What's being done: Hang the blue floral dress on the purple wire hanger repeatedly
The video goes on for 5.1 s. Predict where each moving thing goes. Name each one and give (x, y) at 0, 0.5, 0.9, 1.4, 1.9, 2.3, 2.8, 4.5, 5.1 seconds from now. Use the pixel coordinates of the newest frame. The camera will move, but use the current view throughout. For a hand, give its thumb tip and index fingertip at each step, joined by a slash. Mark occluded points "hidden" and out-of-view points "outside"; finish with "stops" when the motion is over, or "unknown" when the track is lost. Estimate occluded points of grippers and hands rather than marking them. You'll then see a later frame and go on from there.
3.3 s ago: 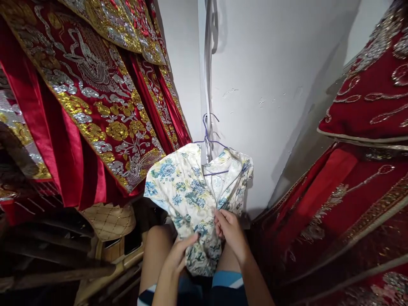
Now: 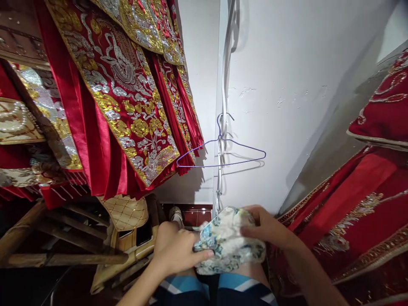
blue floral dress: (229, 242) (205, 212) (217, 207) (217, 207) (219, 211) (226, 201) (231, 198) (182, 244) (214, 190)
purple wire hanger: (221, 151) (221, 151) (221, 151) (228, 156) (226, 155) (223, 148) (223, 146) (200, 195) (226, 140)
left hand: (213, 255)/(199, 258) (185, 196)/(181, 198) (185, 186)/(185, 189) (183, 178)/(181, 181) (193, 157)/(199, 153) (186, 153)/(186, 146) (182, 168)/(184, 170) (228, 179)/(238, 169) (194, 185)/(193, 179)
right hand: (239, 231)/(240, 232) (231, 171)/(228, 166) (244, 175)/(256, 182) (241, 185)/(247, 184) (261, 183)/(261, 157) (270, 162)/(266, 167) (270, 168)/(257, 163) (237, 209)/(228, 180) (240, 168)/(251, 139)

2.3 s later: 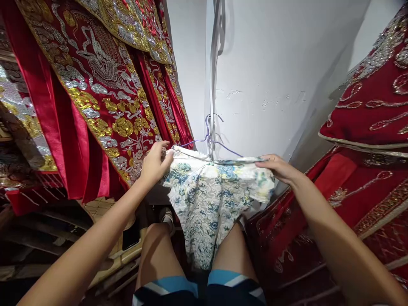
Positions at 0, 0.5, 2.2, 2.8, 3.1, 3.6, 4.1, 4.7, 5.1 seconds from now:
blue floral dress: (212, 200) (217, 197) (165, 244) (200, 190) (201, 194) (204, 196) (204, 196) (206, 197) (206, 190)
purple wire hanger: (210, 148) (210, 146) (186, 195) (213, 140) (209, 152) (213, 152) stops
left hand: (172, 153)/(173, 146) (169, 168)/(171, 170) (212, 178)/(222, 168) (180, 184)/(181, 179) (190, 205)/(187, 200) (201, 214)/(197, 204) (199, 218)/(195, 206) (186, 215)/(171, 207) (209, 220)/(209, 219)
right hand: (254, 162)/(250, 166) (253, 167)/(242, 163) (222, 208)/(214, 179) (226, 167)/(236, 140) (229, 197)/(231, 182) (218, 208)/(219, 220) (215, 210)/(215, 221) (216, 217)/(217, 229) (207, 220)/(209, 229)

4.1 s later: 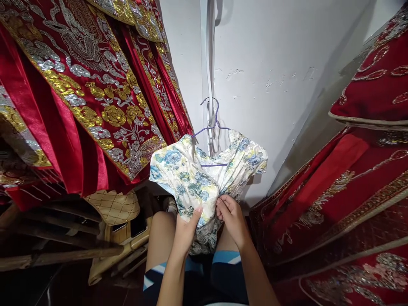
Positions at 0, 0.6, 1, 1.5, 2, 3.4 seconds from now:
blue floral dress: (205, 185) (207, 187) (207, 180) (207, 180) (209, 179) (217, 175)
left hand: (201, 207)/(197, 195) (188, 204)/(173, 198) (211, 208)/(212, 208) (216, 212)/(217, 216) (218, 211)/(219, 216) (233, 215)/(232, 221)
right hand: (217, 199)/(217, 209) (218, 205)/(220, 216) (210, 209)/(211, 217) (225, 183)/(225, 189) (220, 201)/(218, 200) (237, 204)/(236, 208)

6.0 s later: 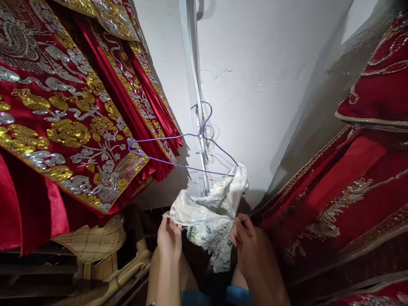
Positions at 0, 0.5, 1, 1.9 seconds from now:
blue floral dress: (214, 219) (209, 246) (223, 245) (202, 203)
left hand: (166, 213)/(168, 211) (212, 229)/(217, 235) (186, 260)/(178, 270) (152, 185)/(154, 179)
right hand: (236, 219)/(234, 222) (219, 245)/(207, 248) (238, 207)/(247, 213) (234, 171)/(240, 177)

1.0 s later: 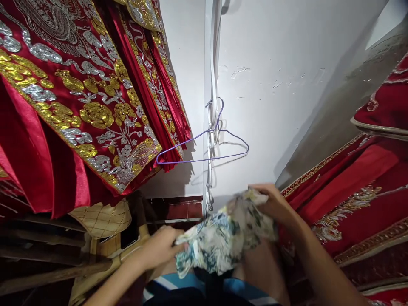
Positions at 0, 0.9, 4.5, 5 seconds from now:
blue floral dress: (224, 234) (208, 194) (208, 200) (200, 192)
purple wire hanger: (209, 144) (209, 144) (219, 146) (209, 143)
left hand: (189, 244)/(181, 253) (163, 172)/(163, 167) unknown
right hand: (243, 201)/(251, 207) (240, 167)/(245, 173) (238, 227)/(227, 228) (219, 215)/(217, 226)

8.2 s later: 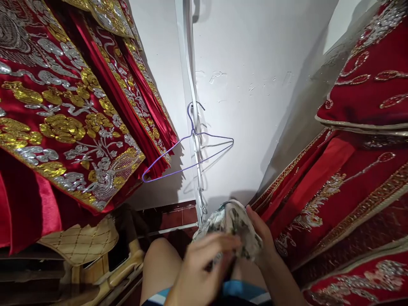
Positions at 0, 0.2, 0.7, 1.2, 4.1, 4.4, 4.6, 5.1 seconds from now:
blue floral dress: (231, 231) (211, 248) (202, 217) (198, 216) (140, 265) (192, 192) (187, 191) (186, 192)
purple wire hanger: (191, 150) (191, 150) (191, 150) (191, 150) (169, 199) (216, 143) (201, 142) (201, 143)
left hand: (229, 252)/(243, 245) (192, 222)/(207, 211) (166, 220)/(163, 217) (166, 221)/(161, 222) (198, 192)/(193, 199) (149, 192)/(174, 196) (177, 205)/(172, 200) (178, 225)/(178, 217)
right hand: (245, 205)/(233, 215) (210, 258)/(199, 237) (229, 175)/(216, 161) (220, 173)/(220, 178) (215, 214)/(207, 187) (239, 171)/(243, 153) (228, 169)/(232, 145) (218, 226)/(214, 221)

